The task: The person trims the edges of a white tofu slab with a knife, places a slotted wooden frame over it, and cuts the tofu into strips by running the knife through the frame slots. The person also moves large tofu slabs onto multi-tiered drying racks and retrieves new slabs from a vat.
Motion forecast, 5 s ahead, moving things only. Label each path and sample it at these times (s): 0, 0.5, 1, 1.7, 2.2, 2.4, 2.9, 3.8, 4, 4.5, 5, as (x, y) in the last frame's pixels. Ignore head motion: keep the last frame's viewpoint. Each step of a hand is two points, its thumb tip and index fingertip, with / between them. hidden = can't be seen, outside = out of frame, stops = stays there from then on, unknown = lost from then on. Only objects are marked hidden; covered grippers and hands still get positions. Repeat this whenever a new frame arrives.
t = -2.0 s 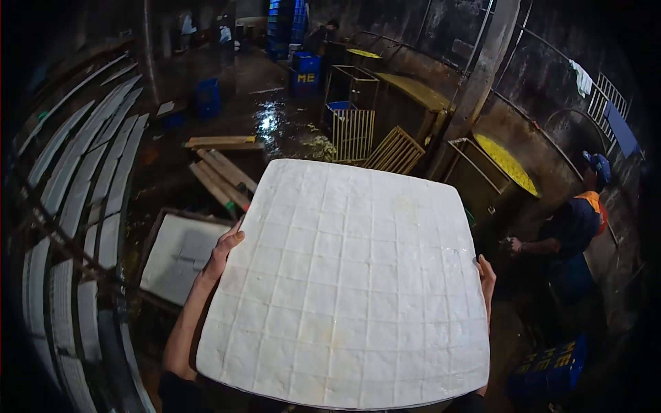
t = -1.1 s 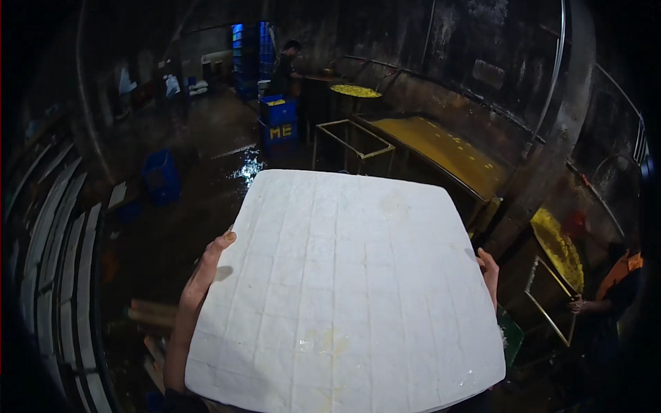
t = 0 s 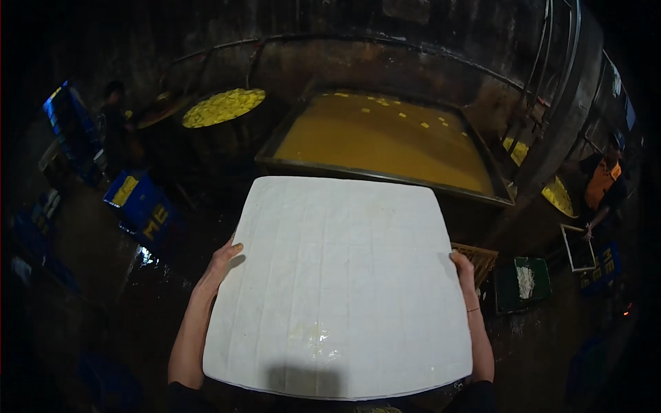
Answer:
white tofu slab on a board: (341, 281) (317, 231) (312, 224) (308, 216) (312, 210) stops
black-handled knife: hidden hidden hidden hidden (231, 251) (215, 252) (266, 259) (365, 315) (362, 308) (402, 244) (391, 180)
thin white tofu trimming: hidden hidden hidden hidden hidden hidden (240, 249) (351, 309) (349, 306) hidden hidden
left hand: (239, 247)/(241, 235) (247, 190)/(250, 187) (243, 188)/(242, 190) (209, 242)/(200, 246) (223, 248)/(219, 241) (220, 252)/(213, 245) (240, 242)/(238, 245) (338, 308)/(344, 303) (329, 297)/(340, 300) (262, 206)/(260, 202) (369, 212)/(371, 198)
right hand: (452, 252)/(442, 255) (393, 210)/(385, 215) (390, 212)/(383, 217) (388, 314)/(386, 311) (239, 258)/(242, 253) (220, 256)/(223, 251) (277, 264)/(280, 260) (376, 319)/(381, 316) (368, 316)/(373, 315) (406, 258)/(405, 255) (390, 185)/(392, 185)

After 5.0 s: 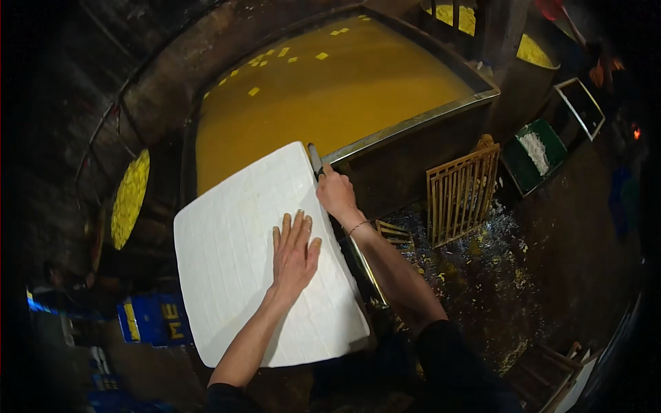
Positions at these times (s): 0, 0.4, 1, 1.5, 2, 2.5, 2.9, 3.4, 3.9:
black-handled knife: (318, 168) (305, 160) (334, 233) (371, 322) (417, 345) (280, 403) (282, 369) (178, 266) (186, 232)
thin white tofu trimming: hidden (295, 147) (331, 196) (365, 282) (377, 295) hidden hidden hidden hidden
left hand: (316, 242)/(307, 220) (298, 145)/(295, 133) (327, 199)/(321, 193) (364, 293)/(362, 279) (377, 318)/(370, 309) (262, 382)/(272, 380) (265, 340)/(275, 340) (181, 252)/(187, 242) (206, 224)/(209, 209)
right hand: (322, 177)/(324, 172) (307, 171)/(312, 164) (338, 252)/(342, 235) (376, 343)/(382, 319) (425, 363)/(426, 348) outside/(292, 405) (285, 393)/(293, 375) (180, 274)/(183, 269) (187, 242)/(189, 237)

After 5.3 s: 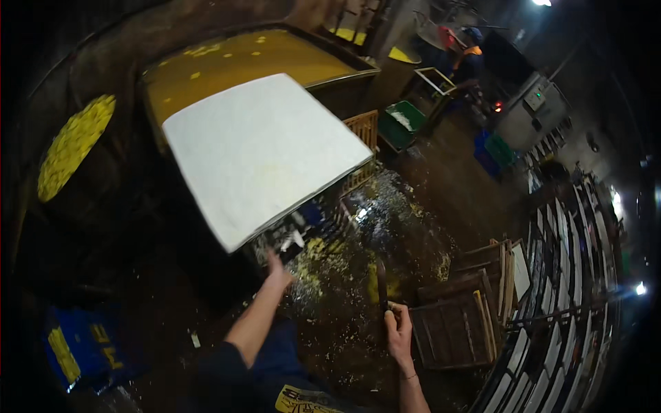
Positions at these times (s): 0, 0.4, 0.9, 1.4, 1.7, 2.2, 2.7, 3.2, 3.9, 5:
black-handled knife: (383, 294) (376, 216) (390, 179) (404, 139) (445, 105) (401, 148) (373, 150) (370, 151) (381, 145) (392, 144)
yellow slotted cutting frame: (333, 235) (333, 235) (326, 208) (375, 201) (389, 170) (285, 158) (264, 162) (265, 161) (272, 157) (282, 153)
left hand: (271, 252)/(286, 259) (207, 240)/(209, 243) (219, 275)/(213, 282) (377, 244)/(353, 239) (390, 227)/(389, 230) (239, 195)/(236, 197) (212, 199)/(203, 198) (211, 199)/(200, 196) (265, 254)/(261, 254) (269, 247)/(256, 254)
right hand: (384, 316)/(384, 309) (376, 230)/(379, 228) (346, 227)/(352, 228) (395, 142)/(396, 151) (441, 113)/(433, 117) (395, 162)/(389, 157) (372, 161)/(368, 155) (368, 163)/(364, 158) (373, 157)/(369, 153) (401, 166)/(397, 152)

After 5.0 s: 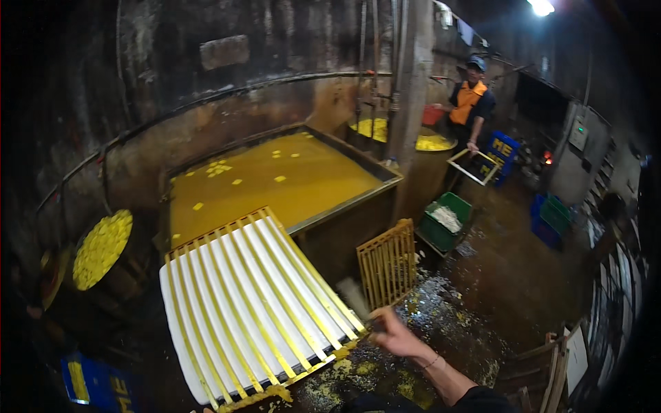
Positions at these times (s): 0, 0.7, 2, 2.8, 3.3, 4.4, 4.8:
black-handled knife: (364, 310) (339, 393) (305, 330) (277, 220) (291, 252) (248, 220) (273, 285)
left hand: (210, 406)/(200, 407) (316, 403)/(314, 398) (268, 344)/(266, 342) (280, 323)/(256, 303) (274, 321)/(249, 304) (283, 318)/(259, 300) (267, 315)/(249, 302)
right hand: (371, 339)/(369, 320) (333, 399)/(326, 392) (305, 324)/(300, 323) (273, 228)/(278, 222) (285, 258)/(290, 257) (245, 227)/(248, 224) (256, 293)/(263, 291)

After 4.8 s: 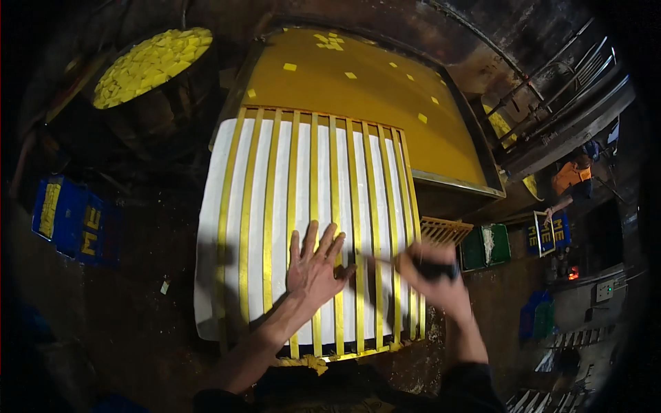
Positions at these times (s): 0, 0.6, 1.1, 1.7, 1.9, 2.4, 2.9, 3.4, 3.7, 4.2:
black-handled knife: (413, 265) (382, 344) (353, 128) (339, 116) (334, 166) (310, 117) (303, 349) (288, 148) (279, 342) (266, 138)
left hand: (348, 266)/(333, 234) (331, 246)/(322, 221) (242, 214)/(237, 192) stops
right hand: (383, 260)/(390, 259) (372, 337)/(378, 333) (346, 135)/(351, 130) (321, 124)/(329, 121) (324, 176)/(333, 173) (305, 125)/(311, 123) (288, 349)/(298, 344) (281, 159)/(288, 154) (262, 344)/(270, 339) (258, 152)/(263, 146)

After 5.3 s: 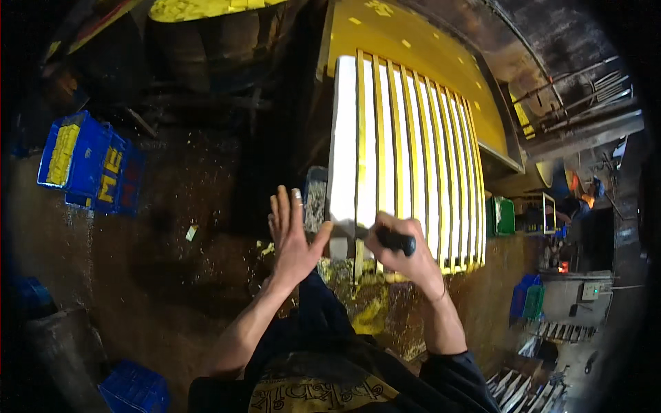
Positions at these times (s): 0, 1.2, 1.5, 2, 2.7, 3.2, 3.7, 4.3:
black-handled knife: (374, 235) (500, 217) (509, 159) (462, 104) (450, 109) (447, 108) (443, 100) (499, 127)
yellow slotted cutting frame: (421, 169) (463, 162) (456, 147) (429, 155) (420, 150) (419, 152) (416, 170) (469, 158)
left hand: (327, 224)/(296, 189) (404, 294)/(388, 273) (424, 243)/(412, 239) (440, 249)/(430, 254) (437, 254)/(429, 263) (463, 261)/(461, 269) (466, 254)/(460, 255) (495, 175)/(488, 176)
right hand: (372, 237)/(379, 235) (496, 217)/(492, 214) (501, 163)/(497, 155) (460, 114)/(455, 107) (452, 117)/(447, 112) (448, 117)/(444, 112) (444, 111)/(436, 105) (500, 117)/(495, 123)

